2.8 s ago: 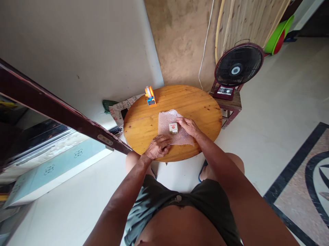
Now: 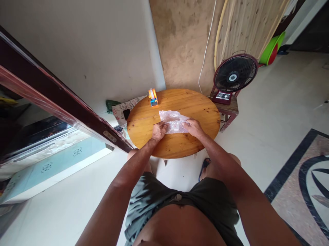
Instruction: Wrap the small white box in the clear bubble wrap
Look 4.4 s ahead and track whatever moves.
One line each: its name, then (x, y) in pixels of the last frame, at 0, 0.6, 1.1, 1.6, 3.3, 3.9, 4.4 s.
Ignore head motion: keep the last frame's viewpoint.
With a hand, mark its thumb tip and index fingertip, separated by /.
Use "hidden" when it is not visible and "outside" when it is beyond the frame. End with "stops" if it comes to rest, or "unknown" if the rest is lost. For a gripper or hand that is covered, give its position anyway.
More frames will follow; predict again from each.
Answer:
left hand: (168, 123)/(166, 127) (179, 139)/(179, 128) (179, 137)/(180, 127) (181, 136)/(181, 126) (180, 130)/(179, 125) (172, 124)/(178, 116) (171, 122)/(179, 113)
right hand: (183, 124)/(185, 127) (183, 124)/(185, 128) (185, 124)/(186, 120) (184, 123)/(190, 114) (180, 121)/(179, 122) (176, 119)/(175, 118) (177, 124)/(175, 121)

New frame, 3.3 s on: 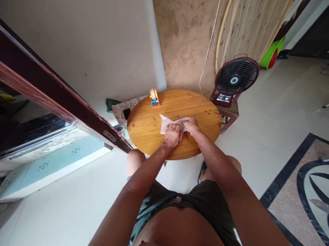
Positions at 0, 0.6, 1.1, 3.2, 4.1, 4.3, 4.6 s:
left hand: (181, 131)/(181, 126) (173, 125)/(179, 117) (172, 123)/(180, 114) (172, 111)/(168, 103) (169, 128)/(160, 123) (169, 126)/(161, 123) (169, 125)/(167, 127)
right hand: (181, 122)/(180, 123) (177, 120)/(177, 119) (178, 126)/(176, 122) (172, 132)/(172, 126) stops

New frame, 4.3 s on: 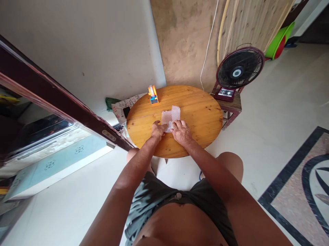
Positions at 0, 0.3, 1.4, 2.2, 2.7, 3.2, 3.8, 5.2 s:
left hand: (168, 124)/(161, 121) (168, 122)/(167, 125) (174, 119)/(175, 121) (173, 123)/(175, 120) (175, 123)/(176, 122) (174, 125)/(175, 122) (176, 127)/(179, 124) (176, 127)/(178, 123)
right hand: (171, 130)/(171, 123) (171, 130)/(171, 123) (174, 128)/(172, 126) (174, 131)/(172, 126) (177, 130)/(173, 127) (179, 130)/(173, 127) (174, 115)/(175, 118) (171, 116)/(174, 114)

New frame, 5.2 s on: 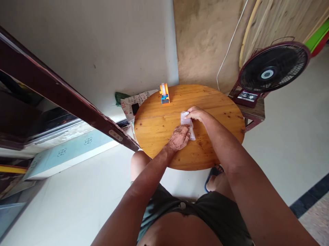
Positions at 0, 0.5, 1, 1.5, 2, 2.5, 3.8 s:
clear bubble wrap sheet: (187, 125) (187, 125) (187, 124) (189, 129) (186, 134) stops
left hand: (189, 134)/(191, 130) (190, 134)/(191, 131) (193, 141)/(190, 130) (187, 139)/(189, 130) (183, 138)/(181, 126) (186, 137)/(190, 129) (184, 138)/(189, 131)
right hand: (183, 120)/(187, 117) (182, 118)/(186, 115) (185, 118)/(188, 116) (188, 128)/(188, 126) (191, 136)/(184, 133) (192, 137)/(186, 136) (189, 145)/(186, 147)

